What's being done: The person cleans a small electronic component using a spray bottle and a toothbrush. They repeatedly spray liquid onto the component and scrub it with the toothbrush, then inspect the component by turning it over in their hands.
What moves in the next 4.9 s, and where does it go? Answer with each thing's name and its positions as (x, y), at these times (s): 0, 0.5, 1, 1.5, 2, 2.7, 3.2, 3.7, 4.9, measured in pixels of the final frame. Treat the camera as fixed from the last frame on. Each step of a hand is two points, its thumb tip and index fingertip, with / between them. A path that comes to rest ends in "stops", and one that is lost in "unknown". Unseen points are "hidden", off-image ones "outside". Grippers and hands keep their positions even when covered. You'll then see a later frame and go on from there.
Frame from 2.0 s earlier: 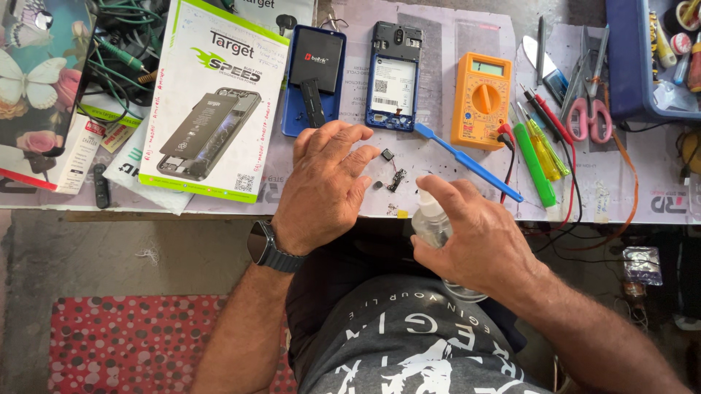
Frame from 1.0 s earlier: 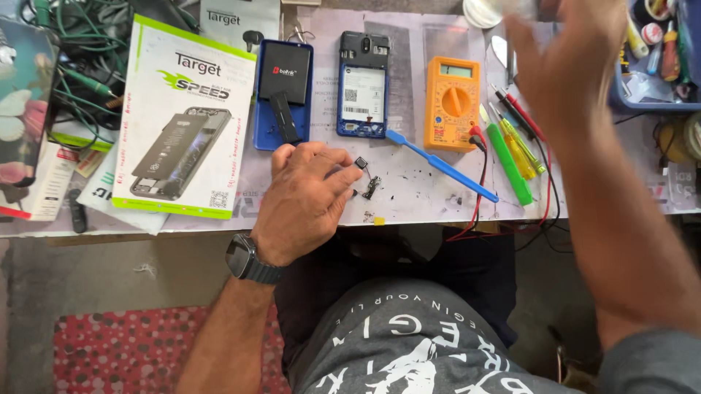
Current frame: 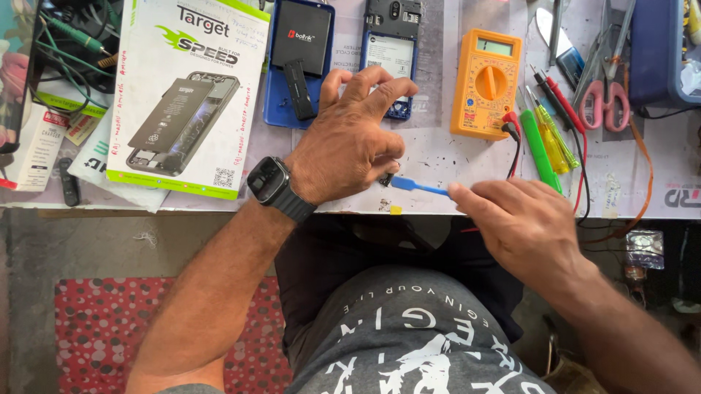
blue toothbrush: (458, 195) (442, 192) (444, 196) (448, 196) (453, 197) (463, 178) (460, 187) (571, 94) (590, 1)
small black circuit board component: (387, 178) (386, 175) (386, 177) (386, 176) (386, 177) (394, 173) (392, 170) hidden (463, 212)
left hand: (394, 170)/(390, 166) (394, 168)/(385, 170) (395, 168)/(387, 171) (394, 167)/(386, 170) (394, 163)/(384, 168) (388, 194)/(382, 182) (384, 185)/(379, 181) (413, 158)/(415, 142) outside
right hand: (473, 210)/(451, 190) (455, 204)/(434, 188) (456, 205)/(437, 191) (454, 209)/(438, 194) (460, 201)/(446, 187) (459, 191)/(451, 178) (460, 192)/(453, 178) (548, 129)/(575, 86) outside

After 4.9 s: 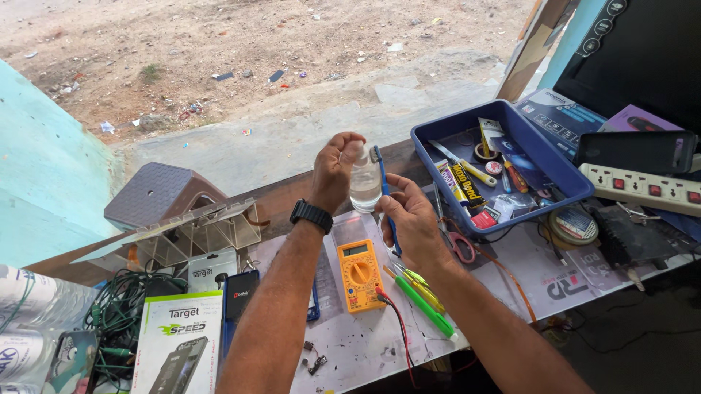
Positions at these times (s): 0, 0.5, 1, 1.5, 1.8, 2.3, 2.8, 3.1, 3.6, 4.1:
clear spray bottle: (365, 180) (362, 179) (358, 187) (301, 237) stops
blue toothbrush: (387, 197) (382, 199) (376, 199) (385, 205) (427, 294) (335, 353) (329, 377) (338, 382) (352, 357) (364, 388)
small black circuit board component: (317, 364) (317, 364) (317, 364) (317, 364) (317, 364) (299, 371) (301, 384) (303, 392) (303, 389) (292, 372)
left hand: (356, 144)/(362, 143) (351, 137)/(362, 142) (353, 144)/(360, 145) (342, 152)/(342, 144) (308, 308)/(315, 300) (319, 392)/(307, 366) outside/(311, 375) outside/(313, 381) outside/(313, 387) (308, 375)/(302, 376)
right hand: (382, 198)/(383, 179) (377, 202)/(377, 182) (369, 199)/(370, 182) (382, 215)/(383, 189) (431, 315)/(424, 277) (337, 375)/(327, 338) outside/(315, 357) (333, 388)/(317, 358) (345, 379)/(337, 338) outside/(351, 367)

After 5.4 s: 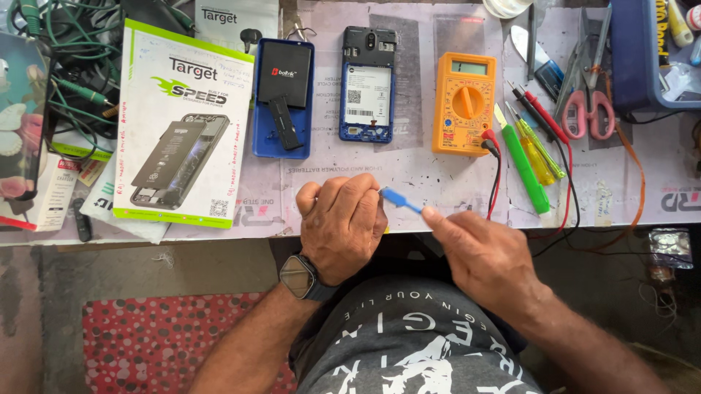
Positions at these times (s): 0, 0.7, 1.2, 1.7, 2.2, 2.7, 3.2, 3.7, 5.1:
blue toothbrush: (438, 220) (440, 216) (436, 215) (447, 208) (458, 177) (458, 180) (460, 179) (466, 182) (460, 168)
small black circuit board component: (380, 194) (379, 193) (378, 197) (380, 198) (385, 205) (400, 234) (415, 267) (423, 292) (392, 249)
left hand: (375, 199)/(375, 191) (375, 200)/(373, 202) (374, 199)/(372, 202) (376, 197)/(373, 203) (378, 201)/(373, 204) (382, 204)/(377, 206) (383, 207)/(377, 212) (381, 205)/(374, 213) (382, 189)/(377, 199)
right hand: (439, 234)/(425, 205) (439, 231)/(425, 207) (438, 227)/(422, 203) (450, 215)/(430, 200) (451, 191)/(433, 184) (446, 189)/(424, 179) (447, 190)/(426, 184) (445, 188)/(429, 183) (445, 171)/(433, 170)

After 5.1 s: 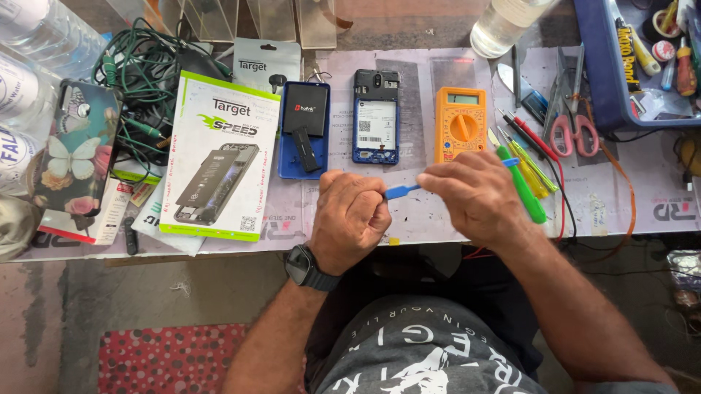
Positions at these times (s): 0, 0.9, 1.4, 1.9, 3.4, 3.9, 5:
blue toothbrush: (450, 177) (445, 193) (446, 198) stops
left hand: (385, 199)/(381, 205) (377, 187)/(375, 191) (377, 188)/(376, 191) (376, 188)/(375, 193) stops
right hand: (438, 182)/(427, 180) (428, 191)/(424, 180) (428, 193)/(422, 181) stops

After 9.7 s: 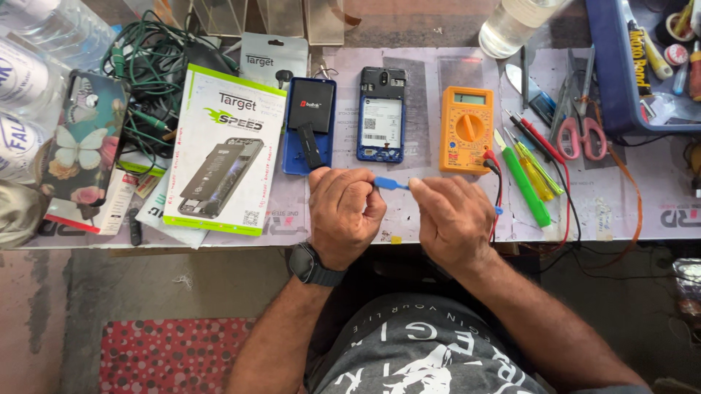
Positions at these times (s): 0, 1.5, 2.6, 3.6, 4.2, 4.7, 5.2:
blue toothbrush: (439, 196) (463, 194) (469, 188) (488, 181) (422, 180) stops
small black circuit board component: (375, 185) (381, 184) (387, 188) (390, 188) (387, 195) stops
left hand: (373, 183)/(371, 188) (378, 186)/(375, 194) (382, 197)/(384, 187) (383, 194)/(381, 188) (383, 204)/(381, 190) (377, 204)/(381, 190) (378, 206)/(379, 189)
right hand: (424, 192)/(416, 180) (439, 188)/(442, 181) (442, 192)/(432, 178) (454, 181)/(445, 168) (401, 190)/(398, 186) (409, 182)/(407, 185) (407, 184)/(408, 188)

